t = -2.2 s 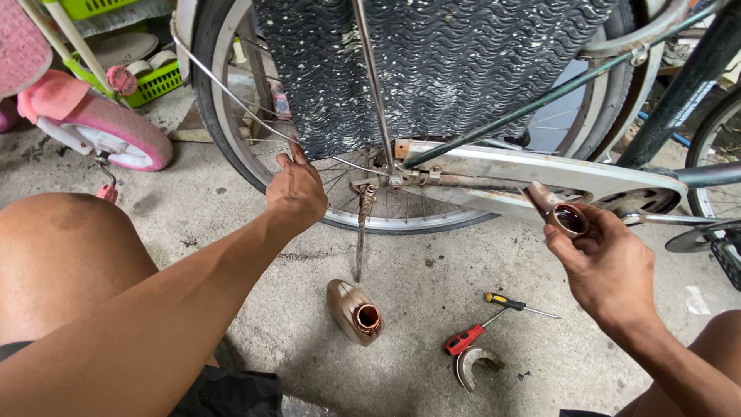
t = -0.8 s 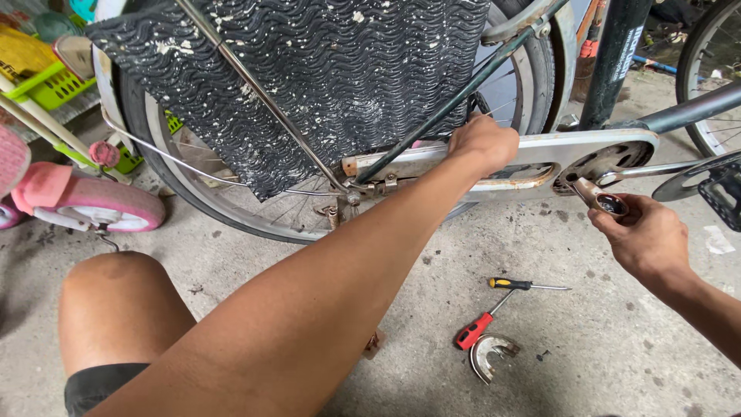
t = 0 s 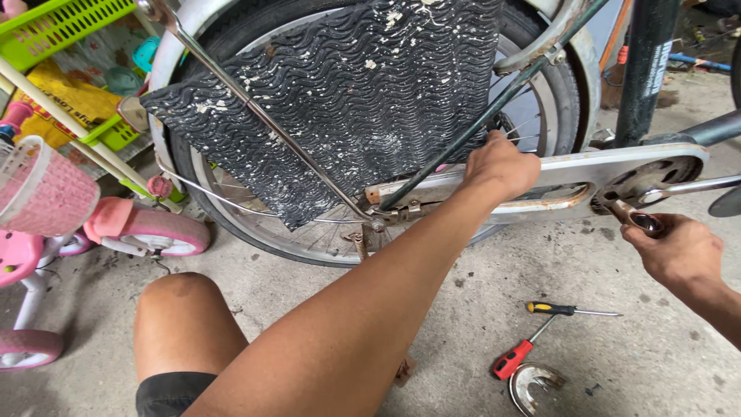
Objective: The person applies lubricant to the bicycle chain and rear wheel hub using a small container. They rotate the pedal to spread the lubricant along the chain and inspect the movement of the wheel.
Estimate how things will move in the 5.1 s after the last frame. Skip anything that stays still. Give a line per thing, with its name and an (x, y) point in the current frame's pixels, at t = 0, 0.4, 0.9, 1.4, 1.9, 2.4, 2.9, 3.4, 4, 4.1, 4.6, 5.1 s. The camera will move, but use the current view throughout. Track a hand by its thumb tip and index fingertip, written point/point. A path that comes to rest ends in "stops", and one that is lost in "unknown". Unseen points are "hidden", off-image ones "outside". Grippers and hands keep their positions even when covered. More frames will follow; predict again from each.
left hand: (523, 164)/(493, 141) (524, 158)/(489, 130) (534, 146)/(500, 134) (571, 155)/(504, 115) (562, 162)/(498, 119) (563, 160)/(498, 117) (561, 154)/(502, 111) (574, 164)/(493, 108) (556, 161)/(511, 108) (550, 161)/(510, 106) (550, 155)/(507, 109) (547, 155)/(518, 102)
right hand: (625, 232)/(647, 228) (619, 233)/(640, 231) (616, 233)/(637, 231) (616, 233)/(634, 235) (615, 228)/(631, 229) (615, 230)/(637, 241) (616, 229)/(647, 248) (616, 226)/(644, 244) (614, 231)/(638, 240) (613, 234)/(638, 246) (617, 235)/(640, 246) (615, 232)/(639, 237)

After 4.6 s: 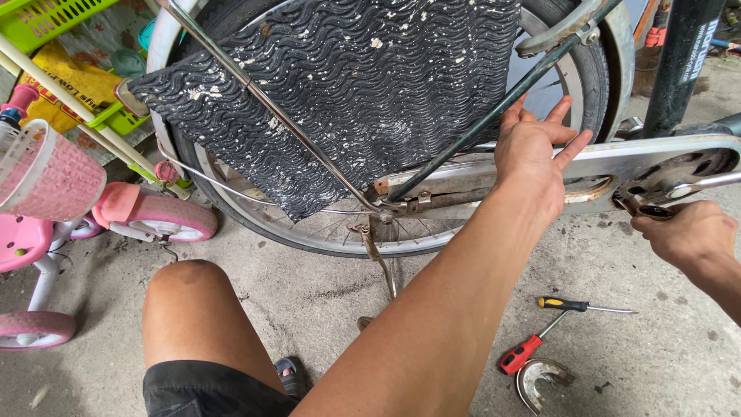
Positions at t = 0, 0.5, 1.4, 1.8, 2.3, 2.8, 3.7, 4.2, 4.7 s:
small oil cup with applicator: (652, 211) (652, 209) (652, 210) (665, 219) (627, 221) (622, 228) (629, 229) (628, 224) (626, 224)
left hand: (571, 142)/(524, 91) (567, 141)/(536, 83) (563, 125)/(535, 82) (584, 195)/(604, 191) (599, 201)/(609, 201) (594, 206)/(598, 208) (605, 208)/(603, 209) (597, 206)/(598, 212) (600, 212)/(600, 220)
right hand: (637, 225)/(663, 237) (637, 223)/(662, 228) (637, 225)/(666, 231) (647, 230)/(666, 242) (614, 237)/(629, 233) (602, 245)/(625, 238) (614, 248)/(639, 243) (606, 246)/(641, 238) (607, 245)/(638, 233)

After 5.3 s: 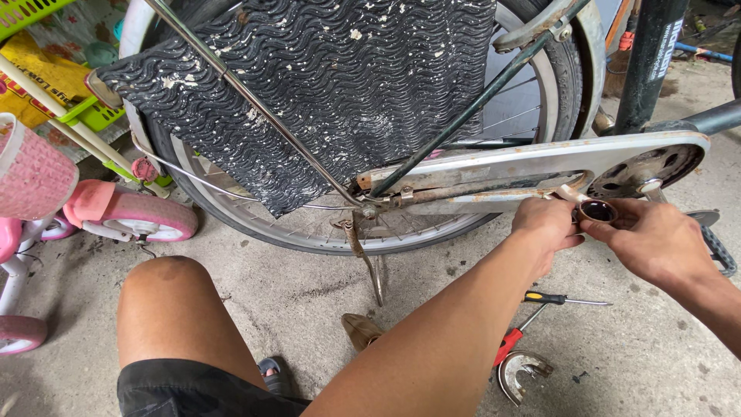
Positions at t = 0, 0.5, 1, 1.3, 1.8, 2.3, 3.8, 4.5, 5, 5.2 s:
small oil cup with applicator: (594, 210) (598, 208) (598, 207) (598, 204) (599, 202) (594, 204) (587, 205) (628, 205) (591, 208) (581, 211)
left hand: (573, 198)/(577, 206) (575, 201)/(581, 207) (578, 207)/(588, 206) (577, 206)/(586, 203) (582, 207)/(584, 206) (579, 206)/(581, 208) (573, 203)/(570, 208) (575, 187)/(585, 184) (555, 227)/(545, 187) (544, 217)/(540, 192)
right hand: (589, 226)/(605, 207) (590, 226)/(614, 195) (591, 226)/(608, 197) (595, 212)/(610, 198) (594, 216)/(607, 189) (591, 218)/(599, 193) (588, 224)/(600, 190) (623, 216)/(638, 211) (593, 229)/(603, 193) (583, 232)/(585, 194)

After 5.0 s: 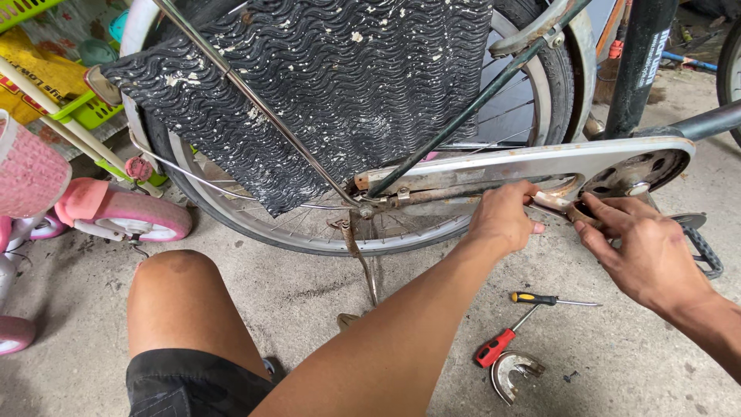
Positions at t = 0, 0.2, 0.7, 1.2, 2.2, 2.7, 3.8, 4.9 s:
small oil cup with applicator: (580, 212) (570, 214) (564, 216) (558, 218) (560, 212) (618, 205) (611, 210) (605, 204)
left hand: (545, 230)/(536, 191) (535, 220)/(532, 195) (539, 230)/(536, 199) (532, 227)/(532, 204) (533, 232)/(534, 189) (522, 161)/(521, 138) (518, 162)/(502, 156) (526, 136)/(501, 117)
right hand: (582, 232)/(592, 197) (572, 235)/(575, 198) (568, 239)/(567, 200) (562, 243)/(559, 203) (564, 234)/(569, 198) (616, 220)/(632, 200) (609, 220)/(631, 221) (599, 210)/(624, 222)

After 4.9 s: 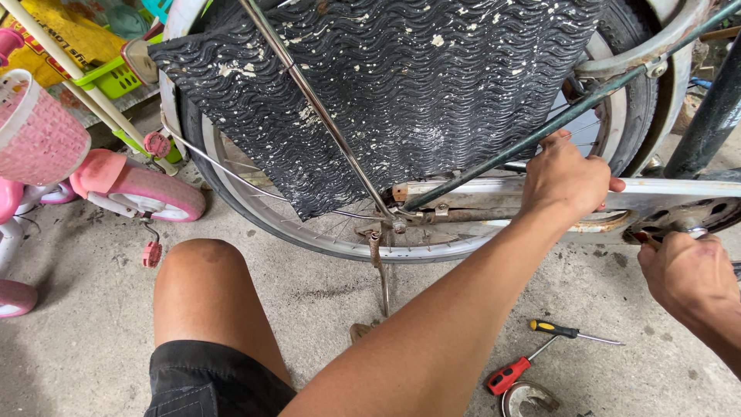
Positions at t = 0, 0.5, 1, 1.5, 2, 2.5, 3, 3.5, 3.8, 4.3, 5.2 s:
left hand: (593, 164)/(563, 138) (603, 178)/(558, 157) (600, 171)/(562, 138) (591, 168)/(565, 132) (591, 171)/(563, 139) (591, 171)/(568, 139) (592, 169)/(567, 136) (589, 168)/(570, 131) (586, 174)/(566, 124) (583, 167)/(548, 127) (587, 175)/(565, 128)

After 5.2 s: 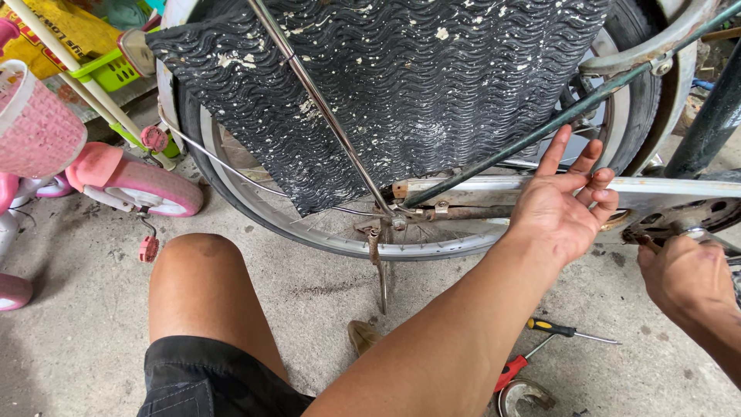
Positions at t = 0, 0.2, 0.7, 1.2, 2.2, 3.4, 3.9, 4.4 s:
small oil cup with applicator: (651, 243) (651, 245) (657, 245) (660, 252) (505, 250) (472, 239) (472, 233) (476, 221)
bicycle crank with chainring and pedals: (692, 233) (693, 232) (672, 233) stops
left hand: (586, 174)/(564, 127) (587, 169)/(557, 128) (583, 185)/(582, 163) (566, 250)/(589, 242) (472, 247)/(473, 232) (435, 227)/(436, 231) (436, 221)/(437, 222) (434, 212)/(438, 213)
right hand: (639, 249)/(670, 273) (641, 250)/(670, 267) (647, 250)/(668, 259) (650, 254)/(683, 251) (499, 273)/(511, 232) (458, 256)/(479, 223) (457, 258)/(477, 219) (460, 242)/(481, 208)

